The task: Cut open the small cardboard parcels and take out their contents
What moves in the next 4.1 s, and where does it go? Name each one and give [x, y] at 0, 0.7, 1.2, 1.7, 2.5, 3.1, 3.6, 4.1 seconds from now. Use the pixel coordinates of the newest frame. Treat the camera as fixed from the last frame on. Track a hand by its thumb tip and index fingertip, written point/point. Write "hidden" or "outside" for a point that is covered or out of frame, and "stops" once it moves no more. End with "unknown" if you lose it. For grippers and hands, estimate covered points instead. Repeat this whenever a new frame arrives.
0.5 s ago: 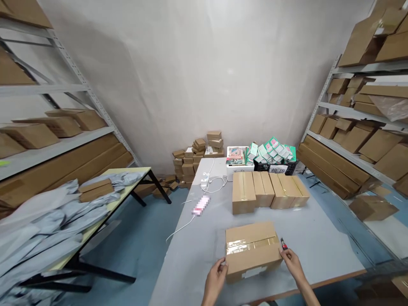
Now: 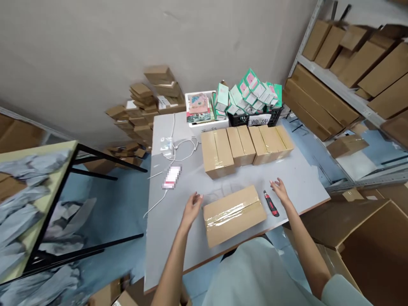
red and black utility knife: [271, 204] [271, 204] [270, 199] [273, 194] [223, 223] [217, 226] [266, 204] [273, 194]
left hand: [201, 196]/[198, 192] [216, 165]/[211, 164] [207, 192]/[199, 187] [224, 228]/[210, 204] [225, 226]/[215, 204] [225, 225]/[217, 204] [223, 228]/[215, 205] [223, 223]/[213, 206]
right hand: [270, 180]/[275, 177] [278, 146]/[290, 142] [266, 197]/[271, 191] [273, 189]/[271, 187] [217, 221]/[222, 215] [216, 222]/[217, 219] [262, 201]/[262, 200] [266, 195]/[265, 195]

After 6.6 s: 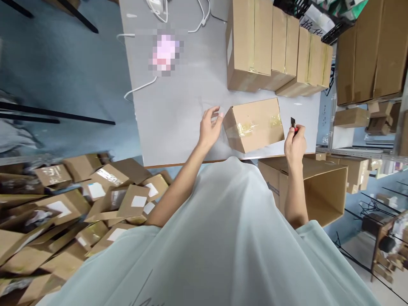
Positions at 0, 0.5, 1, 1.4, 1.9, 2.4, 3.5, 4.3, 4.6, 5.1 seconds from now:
red and black utility knife: [294, 128] [248, 135] [244, 135] [242, 134] [245, 145] [270, 144] [282, 127] [283, 125] [284, 128] [281, 129]
left hand: [222, 114]/[220, 108] [239, 116]/[235, 105] [240, 115]/[236, 105] [238, 116]/[237, 107] [239, 116]/[237, 108] [242, 114]/[238, 100] [272, 121]/[272, 121] [275, 121]/[275, 120] [277, 126]/[275, 124] [275, 124]/[272, 122]
right hand: [291, 129]/[290, 127] [246, 136]/[243, 135] [241, 136]/[239, 138] [239, 135]/[237, 140] [243, 146]/[238, 152] [268, 145]/[265, 146] [284, 129]/[279, 120] [289, 129]/[280, 130] [290, 132]/[281, 133] [287, 135]/[278, 134]

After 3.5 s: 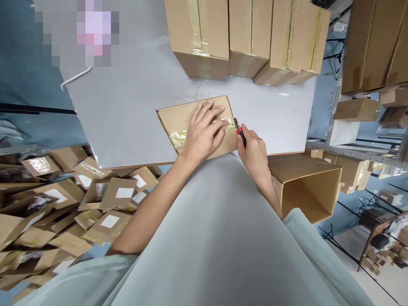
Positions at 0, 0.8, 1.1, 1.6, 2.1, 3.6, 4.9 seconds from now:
small taped cardboard parcel with white label: [198, 128] [198, 126] [202, 128] [204, 127] [208, 129] [208, 128] [213, 124]
red and black utility knife: [240, 133] [239, 131] [241, 135] [240, 135] [240, 153] [245, 146] [245, 134]
left hand: [224, 127]/[228, 125] [226, 128]/[231, 124] [232, 133]/[233, 129] [230, 130]/[231, 125] [232, 132]/[229, 127] [236, 134]/[239, 128] unknown
right hand: [241, 137]/[238, 124] [244, 139]/[238, 136] [247, 142]/[241, 140] [245, 145]/[239, 141] [244, 161]/[241, 148] [246, 151]/[247, 146] [243, 128]/[243, 132]

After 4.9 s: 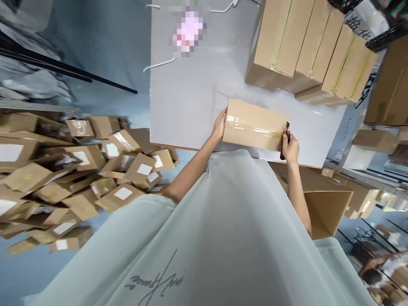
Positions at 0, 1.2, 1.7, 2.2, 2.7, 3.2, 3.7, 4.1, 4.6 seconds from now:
small taped cardboard parcel with white label: [256, 126] [250, 122] [252, 122] [270, 135] [273, 136] [247, 130] stops
red and black utility knife: [286, 140] [250, 127] [253, 123] [273, 138] [284, 148] [274, 139] [308, 149] [280, 139] [294, 144]
right hand: [286, 135]/[283, 138] [238, 123]/[242, 124] [243, 120]/[241, 123] [269, 134]/[263, 135] [278, 145]/[273, 144] [267, 137]/[262, 140] [300, 143]/[295, 144] [274, 136]/[269, 137] [280, 141]/[278, 143]

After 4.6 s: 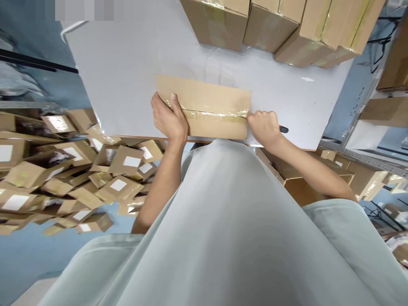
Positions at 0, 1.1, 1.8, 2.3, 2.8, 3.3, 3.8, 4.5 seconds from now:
small taped cardboard parcel with white label: [205, 108] [221, 107] [204, 102] [201, 99] [200, 100] [203, 102] [198, 101] [199, 98]
red and black utility knife: [267, 124] [251, 106] [176, 121] [172, 118] [170, 117] [173, 131] [237, 133] [250, 112]
left hand: [173, 94]/[165, 90] [195, 100]/[200, 101] [174, 82]/[172, 65] [173, 81]/[171, 65] [173, 86]/[173, 70] [171, 77]/[172, 62] [181, 84]/[166, 39] [237, 113]/[245, 99]
right hand: [246, 121]/[248, 124] [244, 101]/[249, 121] [166, 122]/[175, 118] [161, 122]/[171, 123] [159, 129]/[178, 129] [167, 140]/[178, 138] [231, 138]/[234, 130] [248, 116]/[245, 112]

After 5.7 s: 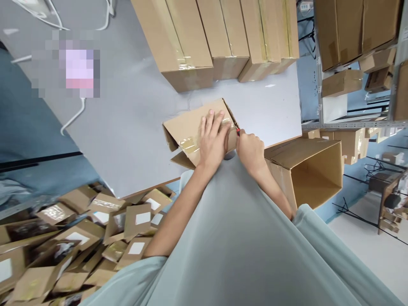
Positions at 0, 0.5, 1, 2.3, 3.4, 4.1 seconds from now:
small taped cardboard parcel with white label: [201, 133] [208, 135] [208, 135] [199, 140] [198, 123] [204, 135]
red and black utility knife: [238, 132] [259, 130] hidden [258, 137] stops
left hand: [230, 131]/[232, 126] [193, 132]/[188, 122] [170, 170]/[164, 156] [187, 164]/[196, 161] [202, 160]/[208, 156] [197, 151]/[201, 146]
right hand: [241, 138]/[241, 138] [257, 129]/[259, 125] [251, 122]/[251, 115] unknown

